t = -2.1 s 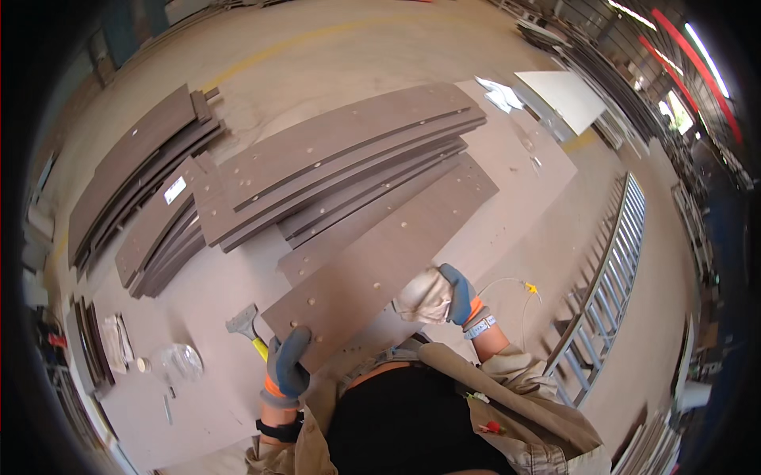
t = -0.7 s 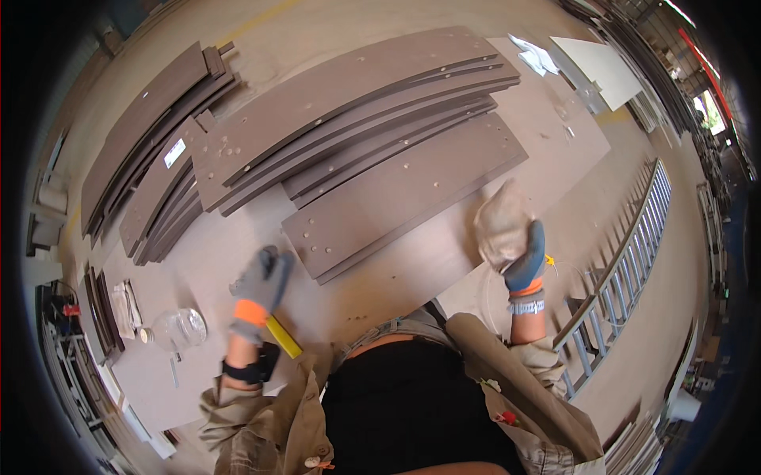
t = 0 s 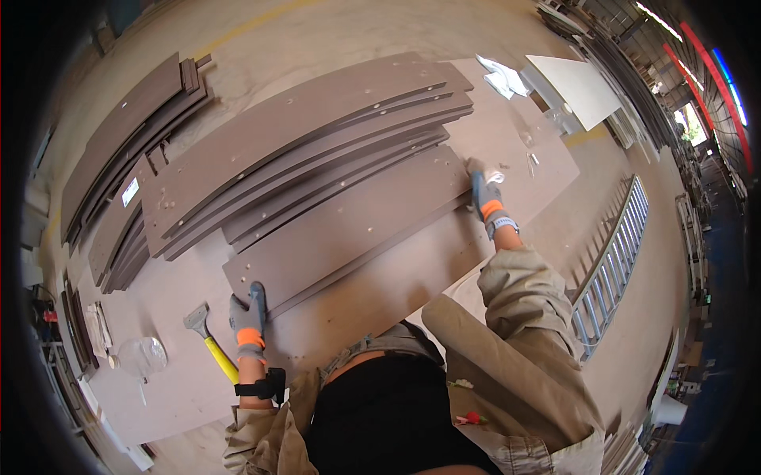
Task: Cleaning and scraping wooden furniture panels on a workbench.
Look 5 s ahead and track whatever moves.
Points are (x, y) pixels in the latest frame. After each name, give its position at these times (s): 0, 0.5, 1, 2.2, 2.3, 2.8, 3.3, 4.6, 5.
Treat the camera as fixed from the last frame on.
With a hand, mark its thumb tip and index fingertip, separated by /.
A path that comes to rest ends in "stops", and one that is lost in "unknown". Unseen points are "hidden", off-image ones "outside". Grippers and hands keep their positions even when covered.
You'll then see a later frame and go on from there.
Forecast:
brown wooden panel with drilled holes and label: (354, 226) (356, 241) (362, 249) (385, 232) stops
brown wooden panel: (366, 258) (369, 275) (371, 287) stops
beige cleaning cloth: (487, 176) (480, 193) (437, 183) (442, 178) (401, 198) (358, 276) (290, 312) (232, 349) (279, 311)
clear plastic bottle: (140, 356) (140, 356) (140, 356) (140, 356) (140, 356) (143, 353) (185, 348) (199, 352) (158, 354)
left hand: (255, 286)/(246, 291) (250, 300)/(249, 313) (244, 315)/(246, 319) (245, 321)/(232, 322) (190, 355)/(176, 370) (152, 345)/(139, 361) (199, 359)/(158, 322) (219, 364)/(183, 327) (163, 347)/(167, 332)
right hand: (477, 168)/(481, 175) (472, 187)/(473, 178) (422, 203)/(418, 187) (408, 179)/(407, 172) (379, 202)/(377, 192) (396, 256)/(364, 257) (317, 296)/(288, 282) (239, 376)/(216, 327) (320, 283)/(274, 292)

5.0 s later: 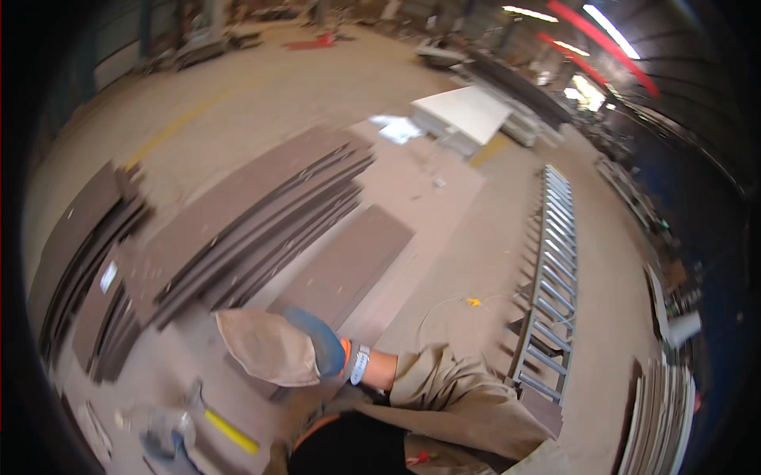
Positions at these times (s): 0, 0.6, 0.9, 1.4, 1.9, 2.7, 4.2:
brown wooden panel with drilled holes and label: (339, 273) (339, 273) (316, 303) (332, 293) (333, 288) (315, 308) (310, 308)
beige cleaning cloth: (268, 344) (331, 334) (387, 273) (398, 226) (388, 216) (363, 222) (246, 382)
left hand: (164, 426)/(164, 410) (151, 435)/(137, 448) (265, 384)/(227, 358) (297, 355)/(265, 323) (298, 359)/(266, 324) (306, 354)/(265, 328) (259, 409)/(253, 396)
right hand: (296, 313)/(260, 327) (356, 313)/(325, 312) (372, 294)/(367, 288) (380, 248)/(391, 226) (369, 233)/(380, 209) (347, 243)/(346, 221) (271, 418)/(241, 401)

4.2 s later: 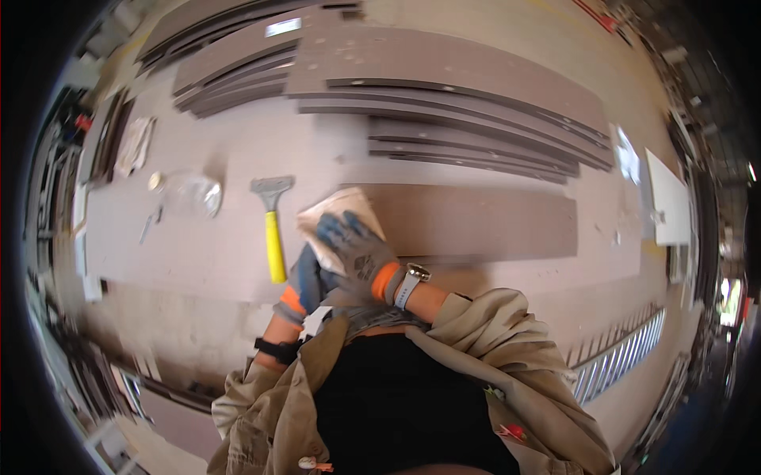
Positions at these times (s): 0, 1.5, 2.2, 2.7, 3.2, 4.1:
brown wooden panel with drilled holes and label: (458, 222) (488, 224) (461, 210) (437, 228) (442, 218) (442, 218)
beige cleaning cloth: (339, 226) (462, 202) (478, 243) (506, 235) (315, 257) (492, 260)
left hand: (329, 260)/(333, 242) (326, 250)/(316, 255) (322, 250)/(312, 256) (317, 255)/(309, 258) (242, 246)/(222, 241) (245, 233)/(239, 224)
right hand: (327, 274)/(316, 235) (451, 225)/(463, 191) (466, 279)/(474, 247) (475, 257)/(498, 231) (343, 280)/(332, 267) (529, 272)/(514, 256)

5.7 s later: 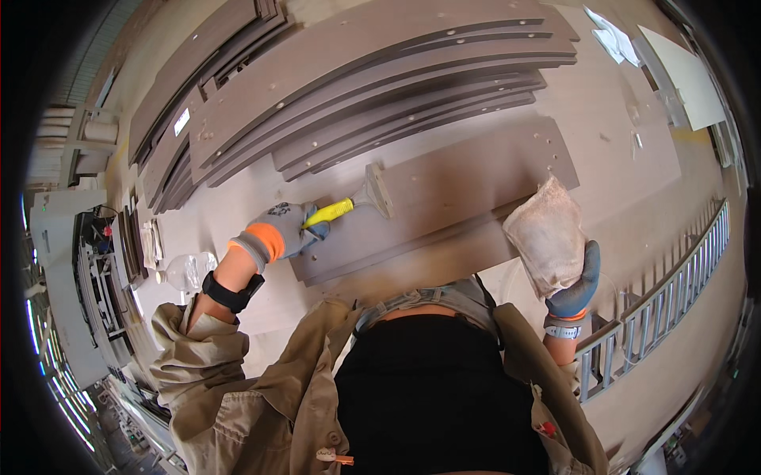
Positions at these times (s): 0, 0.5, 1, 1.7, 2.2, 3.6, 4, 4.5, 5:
beige cleaning cloth: (546, 237) (579, 235) (584, 238) (583, 244) (581, 239) (557, 254) (567, 251) (592, 258) (612, 251)
yellow-handled scraper: (346, 207) (409, 174) (470, 154) (530, 122) (441, 136) (331, 284) (362, 272) (434, 243) (509, 209)
left hand: (322, 228)/(311, 223) (382, 197)/(368, 193) (444, 171)/(435, 173) (520, 134)/(499, 132) (419, 169)/(424, 152) (317, 300)/(305, 286) (347, 287)/(333, 277) (408, 264)/(402, 245) (496, 224)/(478, 212)
right hand: (572, 254)/(575, 235) (609, 254)/(601, 236) (618, 259)/(605, 237) (612, 264)/(602, 243) (618, 255)/(603, 234) (605, 259)/(582, 241) (612, 259)/(591, 238) (626, 274)/(614, 254) (640, 269)/(630, 248)

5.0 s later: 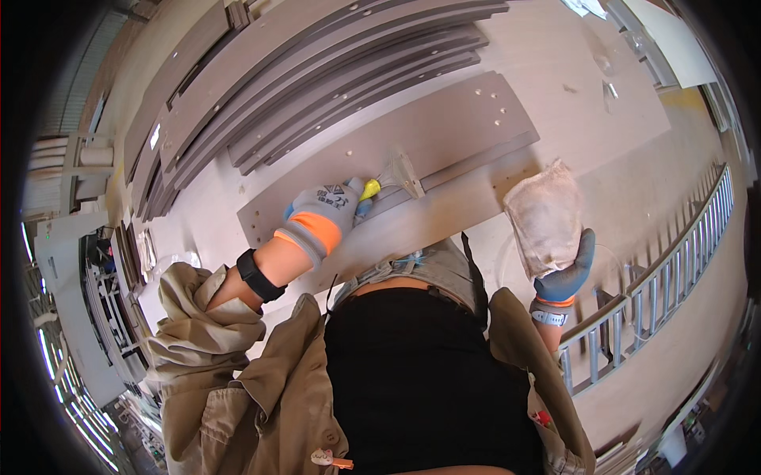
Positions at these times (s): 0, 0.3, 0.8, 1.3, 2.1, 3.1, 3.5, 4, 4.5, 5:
brown wooden panel with drilled holes and label: (375, 157) (375, 157) (375, 157) (375, 157) (375, 157) (334, 175) (334, 179) (360, 159) (379, 160) (370, 141)
beige cleaning cloth: (545, 218) (549, 211) (548, 217) (544, 201) (453, 133) (279, 252) (370, 124) (491, 89) (572, 199) (565, 177)
yellow-handled scraper: (377, 185) (425, 157) (492, 119) (385, 140) (221, 259) (212, 260) stops
left hand: (364, 202)/(349, 194) (410, 172)/(397, 161) (478, 133)/(461, 128) (375, 157)/(369, 156) (228, 266)/(221, 269) (243, 269)/(240, 260) (261, 261)/(245, 248) (339, 227)/(311, 181) (359, 222)/(328, 158) (297, 213)/(286, 179)
right hand: (588, 237)/(570, 213) (592, 231)/(575, 208) (588, 241)/(572, 215) (592, 216)/(571, 189) (433, 169)/(447, 129) (298, 280)/(277, 250) (346, 138)/(346, 118) (474, 95)/(484, 88) (606, 210)/(586, 185) (601, 195)/(583, 170)

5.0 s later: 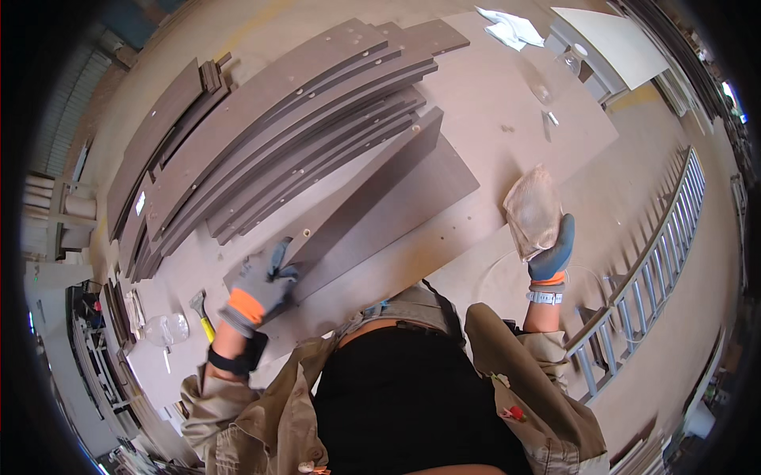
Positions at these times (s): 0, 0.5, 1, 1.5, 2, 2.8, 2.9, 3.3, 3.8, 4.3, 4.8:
brown wooden panel with drilled holes and label: (351, 204) (362, 216) (352, 240) (365, 235) (363, 240) (398, 213) (398, 218) (383, 232) (373, 238) (363, 237) (370, 231)
beige cleaning cloth: (533, 210) (538, 223) (352, 197) (448, 168) (435, 161) (272, 248) (235, 289) (336, 258) (354, 242) (350, 197) (331, 257)
left hand: (290, 277)/(276, 245) (283, 245)/(282, 224) (241, 292)/(229, 302) (233, 301)/(236, 308) (235, 299)/(239, 306) (244, 305)/(251, 298) (263, 308)/(264, 300) (236, 289)/(244, 291) (232, 289)/(238, 286) (228, 295)/(234, 294) (226, 292)/(235, 291)
right hand: (567, 219)/(548, 200) (567, 229)/(554, 208) (335, 219)/(328, 192) (432, 188)/(453, 155) (418, 194)/(425, 160) (259, 262)/(254, 243) (236, 313)/(222, 293) (338, 287)/(331, 248) (354, 259)/(351, 230) (333, 221)/(335, 185) (339, 277)/(331, 244)

